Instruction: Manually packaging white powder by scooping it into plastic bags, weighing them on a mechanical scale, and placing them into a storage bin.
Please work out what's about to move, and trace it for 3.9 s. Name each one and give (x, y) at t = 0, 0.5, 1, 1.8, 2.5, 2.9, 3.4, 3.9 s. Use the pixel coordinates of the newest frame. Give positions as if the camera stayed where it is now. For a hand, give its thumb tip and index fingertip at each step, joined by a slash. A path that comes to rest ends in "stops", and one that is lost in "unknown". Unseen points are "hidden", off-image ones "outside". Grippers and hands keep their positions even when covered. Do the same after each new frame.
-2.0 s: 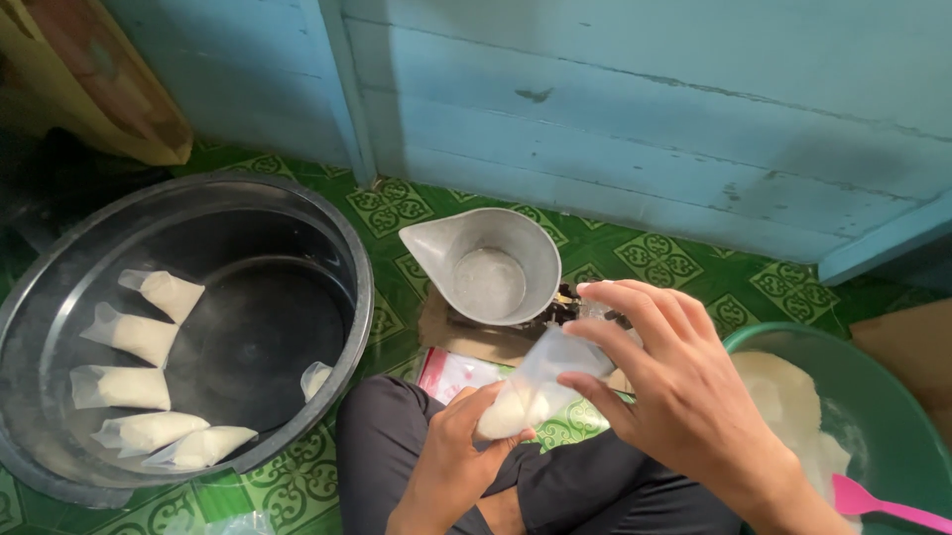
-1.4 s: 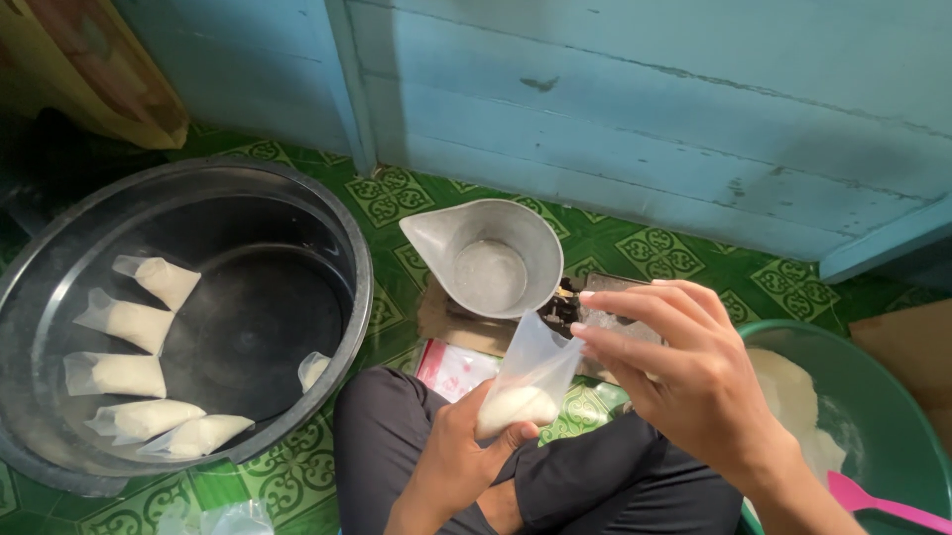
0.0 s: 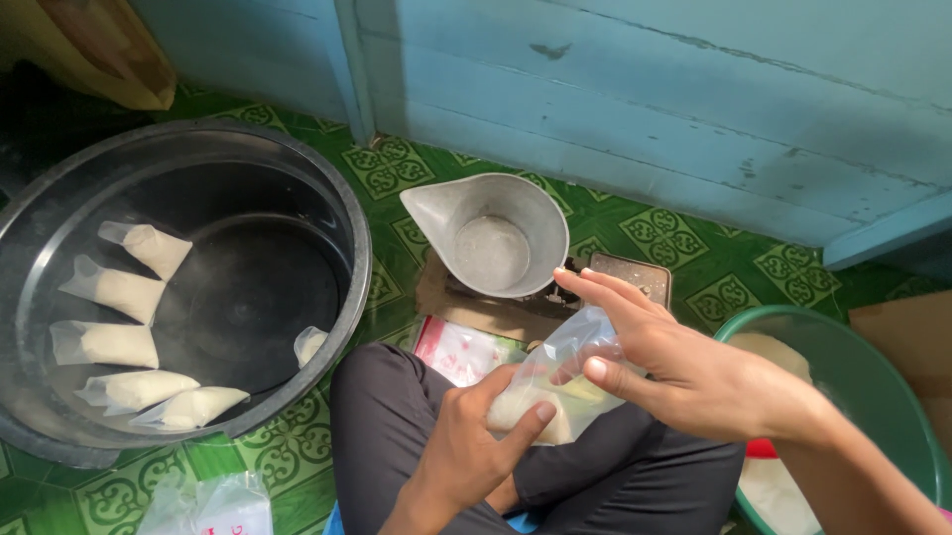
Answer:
clear plastic bag of white powder: (553, 386) (556, 385) (548, 385) (546, 386) (543, 384) (543, 379) (542, 368) (560, 270)
left hand: (544, 415)/(543, 383) (547, 411)/(541, 385) (545, 411)/(538, 385) (539, 412)/(538, 387) (543, 409)/(536, 382) (538, 404)/(531, 387) (532, 407)/(528, 367) (542, 303)/(524, 255)
right hand: (595, 371)/(571, 372) (578, 404)/(556, 391) (573, 409)/(544, 385) (574, 409)/(555, 394) (565, 399)/(533, 305) (570, 381)/(558, 373) (598, 352)/(591, 349) (603, 257)/(605, 256)

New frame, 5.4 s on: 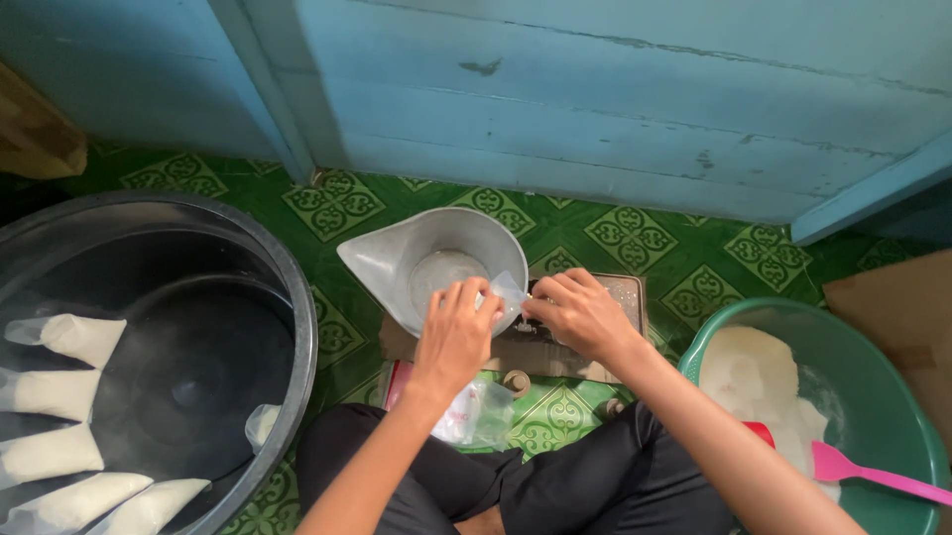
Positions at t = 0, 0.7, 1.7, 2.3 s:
clear plastic bag of white powder: (504, 300) (496, 294) (498, 288) (496, 278)
left hand: (499, 312)/(492, 315) (501, 297)/(479, 295) (483, 293)/(463, 249) (484, 293)/(464, 253)
right hand: (525, 309)/(537, 310) (523, 306)/(526, 313) (515, 264)/(509, 261) (509, 283)/(512, 260)

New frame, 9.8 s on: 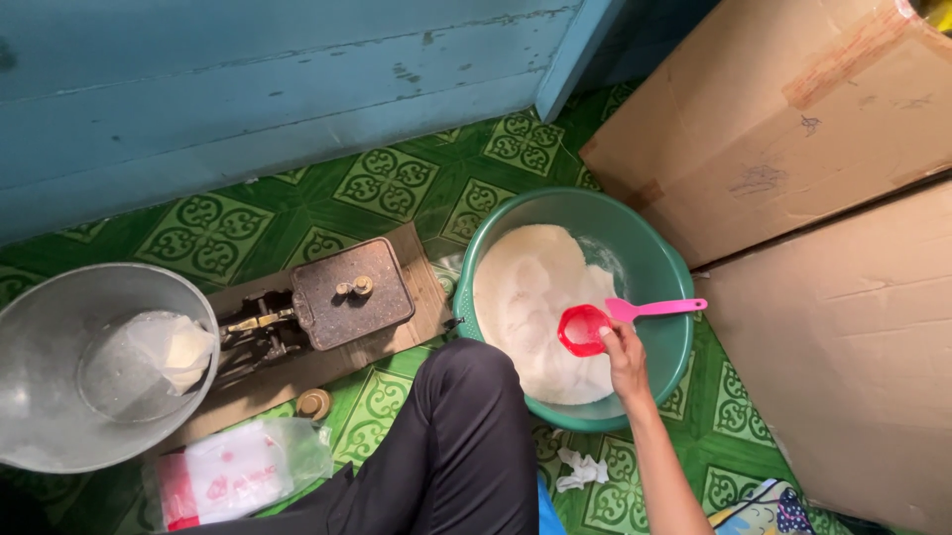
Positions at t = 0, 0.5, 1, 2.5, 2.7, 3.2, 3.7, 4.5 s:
red plastic cup: (585, 330) (582, 311) (473, 263) (167, 296) stops
right hand: (603, 330)/(604, 322) (602, 311)/(606, 306) (498, 257)/(494, 252) (184, 340)/(187, 254) (186, 340)/(183, 256) (190, 338)/(186, 254) (185, 338)/(186, 255) (183, 340)/(182, 255)

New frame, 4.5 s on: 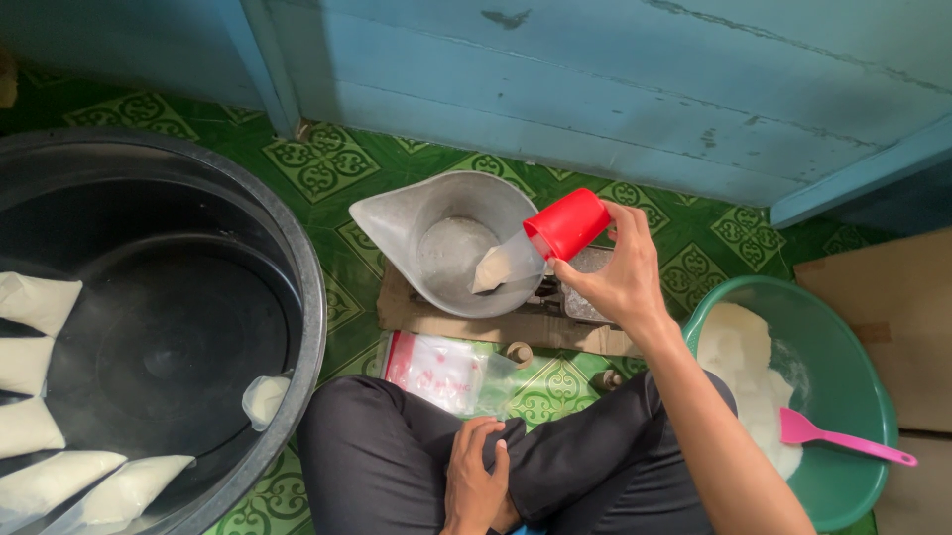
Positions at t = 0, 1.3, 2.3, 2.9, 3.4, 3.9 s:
red plastic cup: (567, 224) (566, 224) (570, 223) (567, 224) (560, 226) (591, 228)
right hand: (559, 262)/(601, 204) (558, 262)/(600, 201) (561, 259)/(604, 200) (557, 263)/(601, 200) (553, 265)/(597, 201) (600, 247)/(627, 221)

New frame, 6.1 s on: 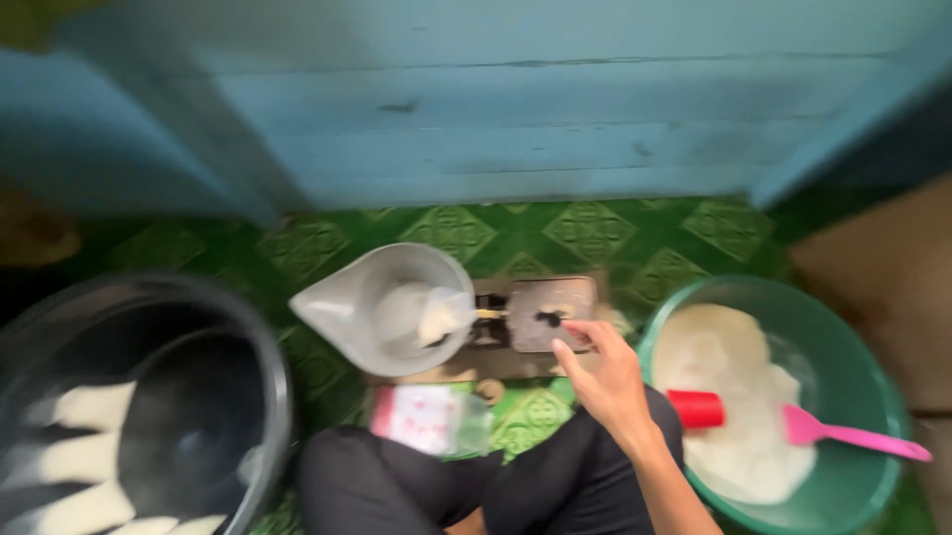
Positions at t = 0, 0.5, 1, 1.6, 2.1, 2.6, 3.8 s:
clear plastic bag of white powder: (443, 315) (433, 316) (409, 316) (432, 389) (439, 395) (414, 329) (440, 318)
right hand: (552, 347)/(563, 328) (440, 297)/(442, 301) (384, 303)/(386, 302) (379, 388)/(383, 387) (382, 405)/(385, 411) (389, 335)/(388, 328) (434, 310)/(438, 310)

